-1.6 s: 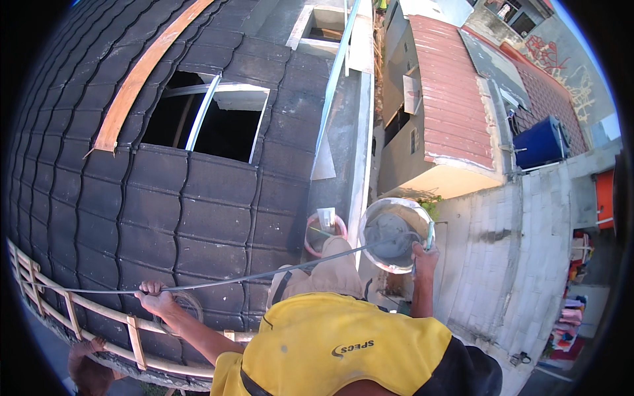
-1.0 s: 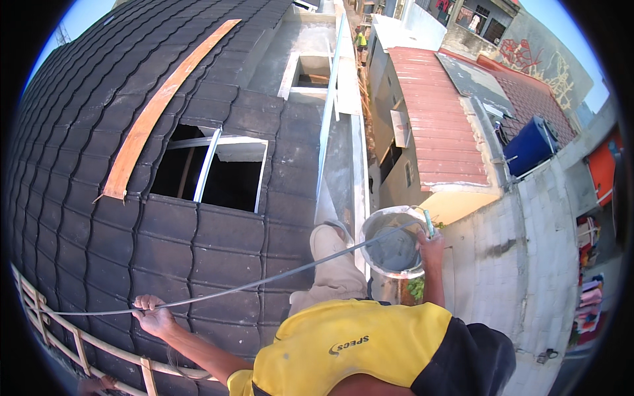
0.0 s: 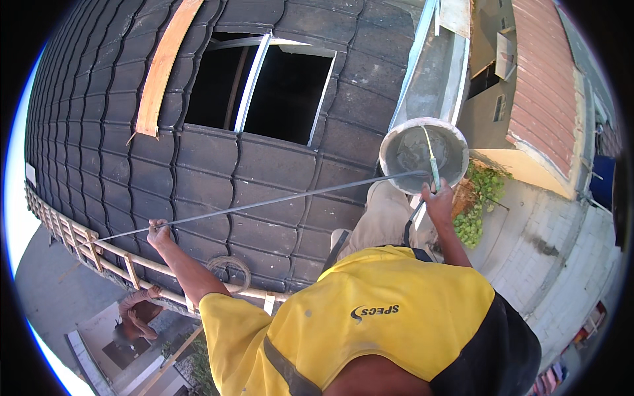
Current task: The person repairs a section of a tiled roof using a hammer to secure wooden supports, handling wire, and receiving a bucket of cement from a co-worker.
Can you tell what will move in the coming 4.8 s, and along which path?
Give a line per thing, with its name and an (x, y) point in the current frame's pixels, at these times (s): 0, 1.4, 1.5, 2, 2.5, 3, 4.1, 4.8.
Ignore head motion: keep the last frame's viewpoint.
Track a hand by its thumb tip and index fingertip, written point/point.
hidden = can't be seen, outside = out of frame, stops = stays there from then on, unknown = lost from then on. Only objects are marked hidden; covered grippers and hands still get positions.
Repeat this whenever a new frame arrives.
white bucket of cement: (424, 156) (443, 181) (439, 181) (411, 173) (423, 178) (421, 183) (421, 183) (430, 171)
long hooked metal rod: (228, 211) (232, 249) (242, 253) (291, 218) (257, 228) (292, 228) (315, 247) (277, 217)
left hand: (147, 228)/(145, 226) (84, 320)/(71, 315) (85, 332)/(70, 330) (90, 307)/(78, 307) (72, 301)/(57, 307) (76, 316)/(64, 337) (82, 385)/(74, 375) unknown
right hand: (420, 184)/(428, 189) (438, 181)/(444, 183) (436, 180)/(442, 182) (404, 183)/(411, 178) (409, 186)/(416, 185) (409, 185)/(417, 189) (412, 179)/(418, 181) (431, 162)/(431, 168)

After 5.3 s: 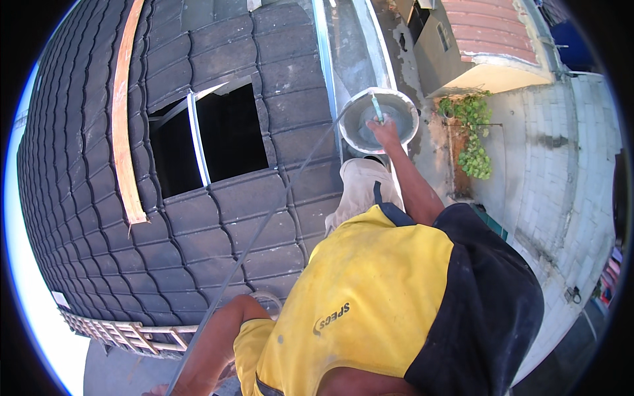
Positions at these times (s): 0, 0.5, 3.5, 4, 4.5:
white bucket of cement: (378, 121) (380, 116) hidden hidden (205, 178)
long hooked metal rod: (245, 255) (253, 267) hidden hidden (99, 161)
right hand: (368, 122)/(377, 120) (377, 105)/(382, 108) unknown

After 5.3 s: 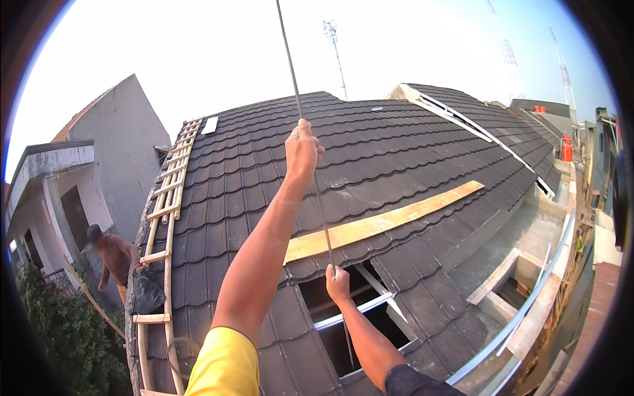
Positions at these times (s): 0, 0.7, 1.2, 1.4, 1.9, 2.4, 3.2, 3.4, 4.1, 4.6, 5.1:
long hooked metal rod: (313, 173) (343, 222) (359, 256) (354, 277) (345, 308) (349, 318) (339, 340) (339, 344) (342, 332) (338, 352) (349, 338)
left hand: (299, 126)/(309, 135) (353, 276)/(354, 285) (337, 223)/(342, 223) (352, 208)/(360, 216) (351, 299)/(354, 304) (355, 325)/(355, 330) (304, 327)/(293, 320) (300, 328)/(291, 320) stops
right hand: (328, 265)/(328, 273) (328, 189)/(330, 195) (354, 294)/(352, 305) (348, 319)/(348, 330) (388, 267)/(360, 284) (362, 269)/(348, 279) (347, 340)/(348, 347) (346, 350)/(348, 355) (361, 329)/(354, 337) (342, 355)/(352, 362) (360, 338)/(359, 350)

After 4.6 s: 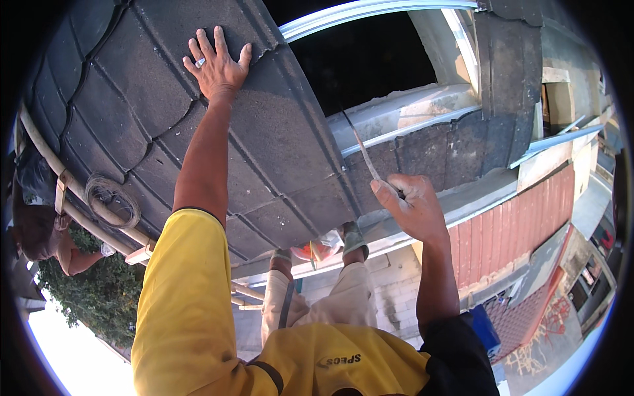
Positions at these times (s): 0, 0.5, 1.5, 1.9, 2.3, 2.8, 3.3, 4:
long hooked metal rod: (364, 151) (430, 175) hidden outside hidden hidden hidden outside
right hand: (379, 181)/(400, 201) (467, 206)/(447, 238) unknown

